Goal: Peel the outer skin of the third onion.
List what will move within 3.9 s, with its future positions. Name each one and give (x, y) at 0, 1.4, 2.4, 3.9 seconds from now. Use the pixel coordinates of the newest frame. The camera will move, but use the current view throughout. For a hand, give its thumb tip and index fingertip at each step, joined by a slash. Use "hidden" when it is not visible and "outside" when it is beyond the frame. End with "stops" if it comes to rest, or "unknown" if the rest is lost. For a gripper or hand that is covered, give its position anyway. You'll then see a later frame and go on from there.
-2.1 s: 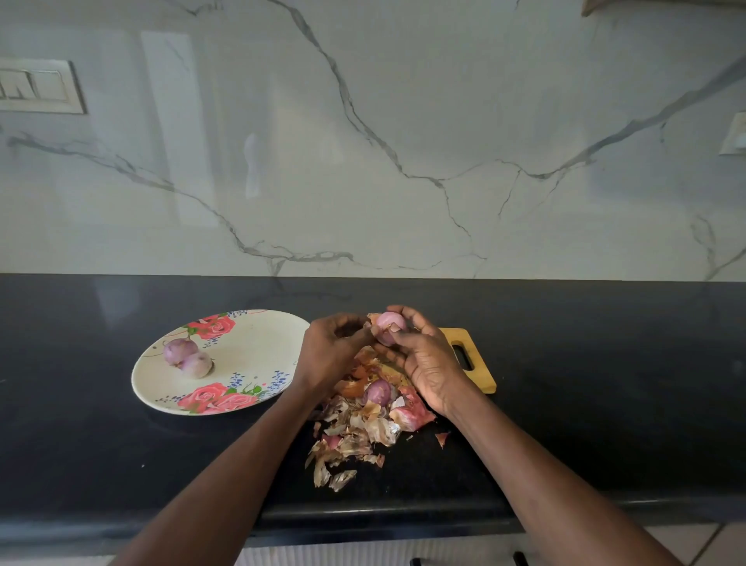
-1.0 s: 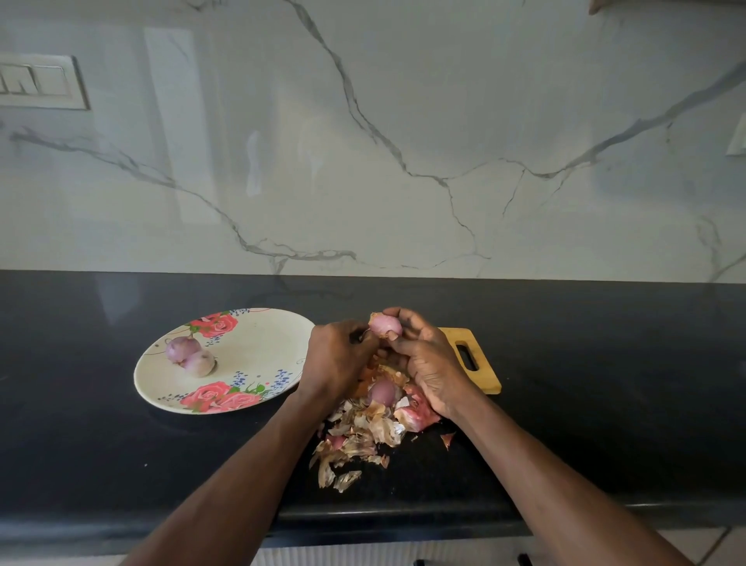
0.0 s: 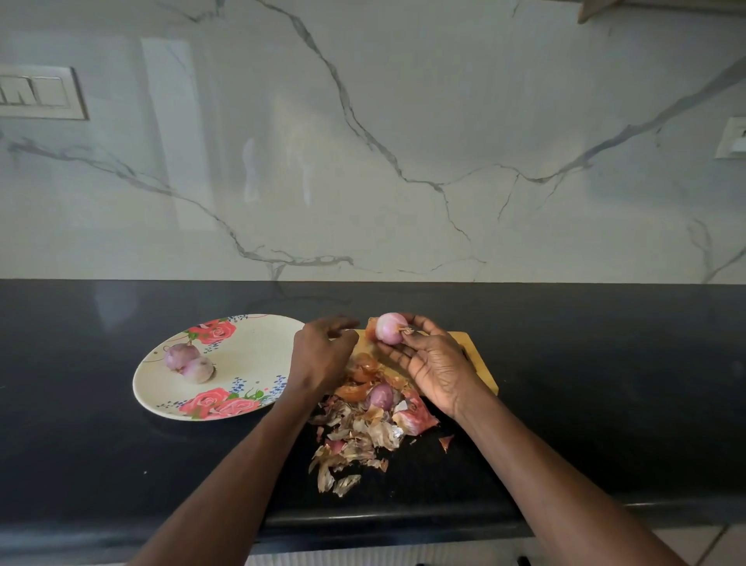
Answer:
left hand: (350, 331)/(356, 318) (373, 336)/(377, 323) (353, 323)/(359, 321) (377, 341)/(378, 324)
right hand: (397, 338)/(394, 321) (378, 341)/(384, 324) (383, 340)/(381, 323) (378, 342)/(375, 324)

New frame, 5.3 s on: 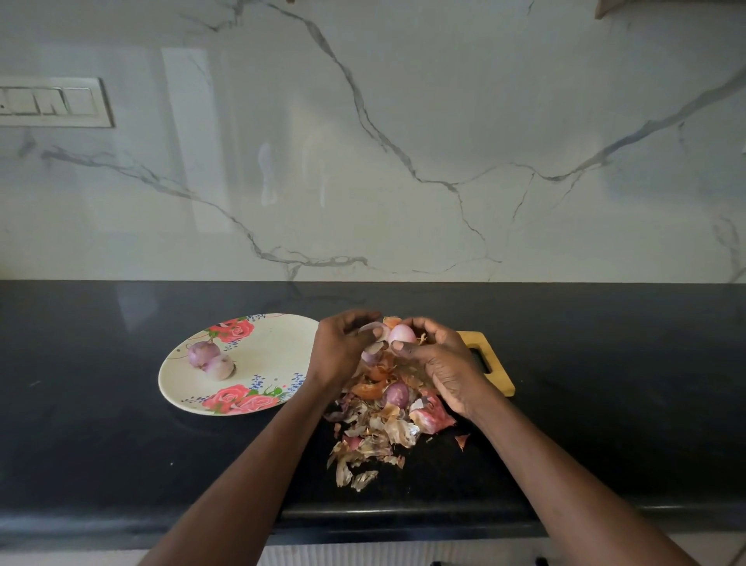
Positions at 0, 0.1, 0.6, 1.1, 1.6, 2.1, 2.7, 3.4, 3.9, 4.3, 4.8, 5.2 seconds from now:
small pink-purple onion: (402, 338) (401, 335) (404, 328) (400, 332) (397, 335) (407, 326) (405, 322) (395, 333) (405, 334) (396, 333) stops
left hand: (378, 329)/(378, 314) (376, 329)/(374, 317) (365, 325)/(368, 317) (396, 334)/(397, 317) (388, 326)/(392, 337) (386, 326)/(386, 313) (391, 326)/(396, 331) (383, 323)/(388, 321) (372, 326)/(375, 303) (405, 349)/(403, 323) (392, 354)/(385, 297) (322, 336)/(318, 301)
right hand: (391, 351)/(395, 328) (395, 346)/(395, 322) (408, 336)/(400, 317) (405, 329)/(394, 321) (403, 333)/(391, 324) (413, 328)/(404, 319) (406, 328)/(401, 311) (402, 326)/(400, 323) (424, 321)/(417, 323) (429, 316)/(418, 321) (393, 343)/(402, 324) (388, 343)/(392, 316)

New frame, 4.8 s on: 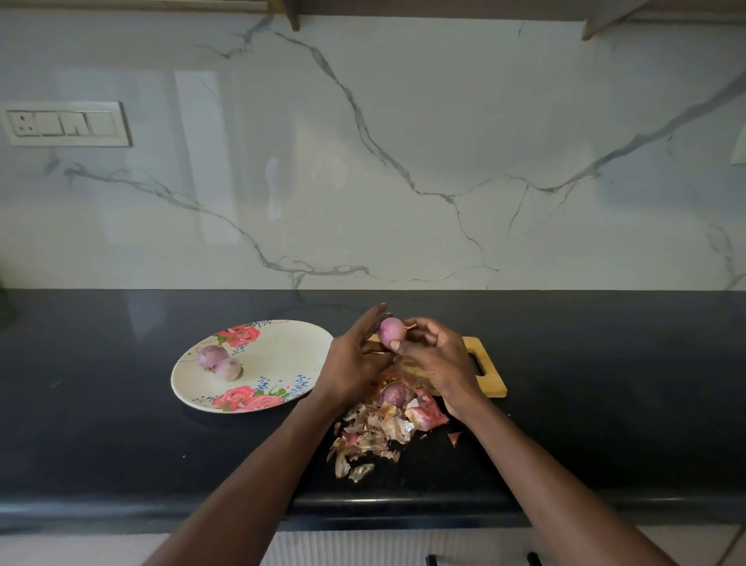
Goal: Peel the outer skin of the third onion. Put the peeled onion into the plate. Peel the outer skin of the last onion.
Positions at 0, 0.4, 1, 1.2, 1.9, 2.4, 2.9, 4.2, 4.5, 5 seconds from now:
small pink-purple onion: (392, 333) (389, 336) (257, 340) (247, 329) (238, 342) stops
small orange-skinned onion: (391, 334) (391, 334) (391, 334) (391, 334) (391, 334) (391, 334) (392, 334) (384, 306) stops
left hand: (389, 356)/(383, 303) (323, 339)/(319, 307) (182, 339)/(188, 357) (187, 340)/(177, 375) (195, 341)/(202, 362) (344, 320)/(349, 331) (367, 305)/(369, 300) (377, 306)/(382, 302) stops
right hand: (390, 346)/(399, 328) (385, 346)/(388, 320) (245, 349)/(257, 328) (241, 337)/(252, 321) (261, 344)/(264, 323) (422, 308)/(414, 307) (384, 337)/(397, 309) (389, 312)/(389, 300) (394, 309)/(394, 302) (387, 314)/(393, 300)

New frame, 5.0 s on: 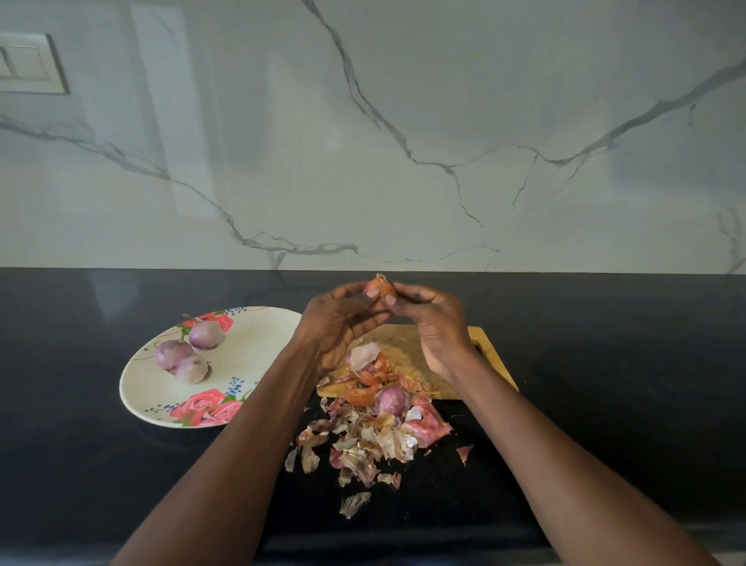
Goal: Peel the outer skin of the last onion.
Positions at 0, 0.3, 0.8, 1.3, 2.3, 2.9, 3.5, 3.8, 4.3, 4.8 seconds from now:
small orange-skinned onion: (380, 292) (380, 298) (386, 299) (391, 305) (374, 295) (372, 298) (371, 301) (358, 298) (373, 299) (379, 306)
left hand: (376, 296)/(379, 290) (381, 301)/(382, 293) (383, 304)/(385, 294) (390, 304)/(395, 299) (375, 300)/(377, 289) (379, 310)/(377, 291) (371, 300)/(370, 296) (352, 294)/(358, 296) (365, 290)/(373, 301) (371, 296)/(380, 302)
right hand: (383, 304)/(390, 287) (392, 305)/(397, 295) (391, 299)/(392, 294) (410, 293)/(405, 297) (388, 290)/(386, 295) (392, 298)/(389, 301) (405, 300)/(396, 291) (398, 315)/(400, 308) (370, 325)/(392, 282) (383, 312)/(383, 299)

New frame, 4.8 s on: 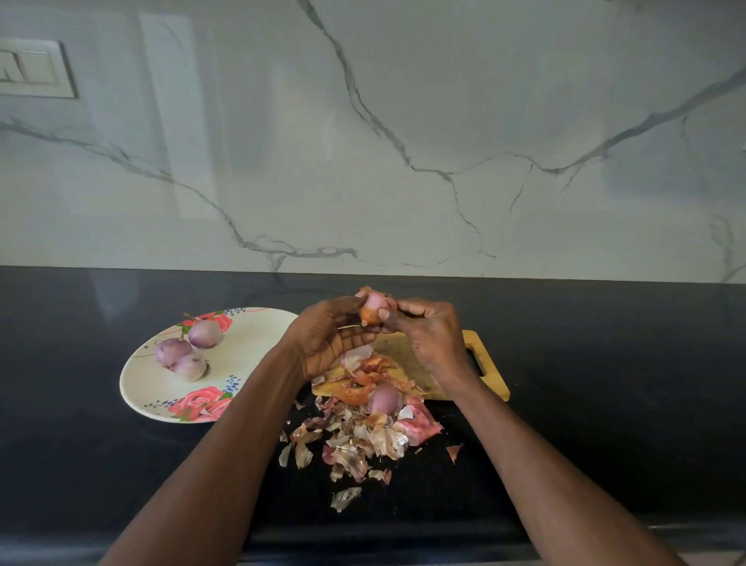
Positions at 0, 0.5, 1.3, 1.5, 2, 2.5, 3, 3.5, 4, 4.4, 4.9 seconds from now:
small orange-skinned onion: (374, 308) (371, 309) (362, 306) (367, 310) (370, 306) (354, 294) (378, 301) (378, 312) (397, 297) (385, 306) (380, 309)
left hand: (366, 298)/(376, 304) (366, 300)/(372, 301) (361, 295)/(365, 301) (368, 296)/(374, 306) (373, 296)/(378, 305) (351, 291)/(353, 290) (382, 318)/(381, 296) (373, 331)/(371, 328) (368, 331)/(370, 326) (379, 304)/(385, 298) (385, 323)/(382, 296)
right hand: (378, 314)/(378, 301) (385, 310)/(383, 308) (372, 321)/(382, 288) (372, 319)/(375, 294) (385, 307)/(382, 308) (364, 352)/(361, 341) (378, 308)/(380, 295) (375, 325)/(377, 299) (395, 316)/(395, 281) (387, 316)/(391, 291) (394, 308)/(391, 298)

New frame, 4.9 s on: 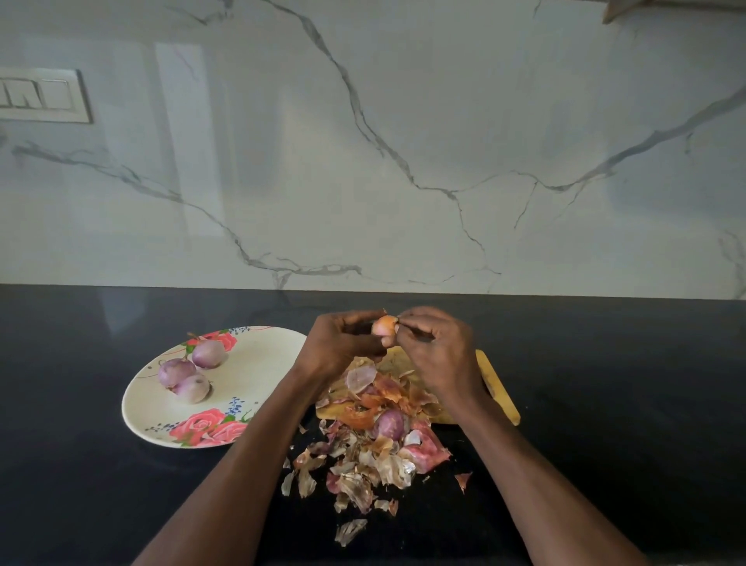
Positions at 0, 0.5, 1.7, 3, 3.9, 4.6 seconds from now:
small orange-skinned onion: (386, 329) (387, 335) (388, 328) (380, 326) (375, 323) (368, 316)
left hand: (390, 343)/(388, 315) (389, 345)/(386, 332) (391, 335)/(383, 319) (387, 328)/(385, 325) (370, 321)/(376, 318) (356, 315)/(368, 315)
right hand: (399, 328)/(396, 318) (396, 333)/(397, 334) (404, 326)/(406, 330) (406, 322)/(395, 327) (410, 320)/(403, 326) (416, 316)/(407, 319)

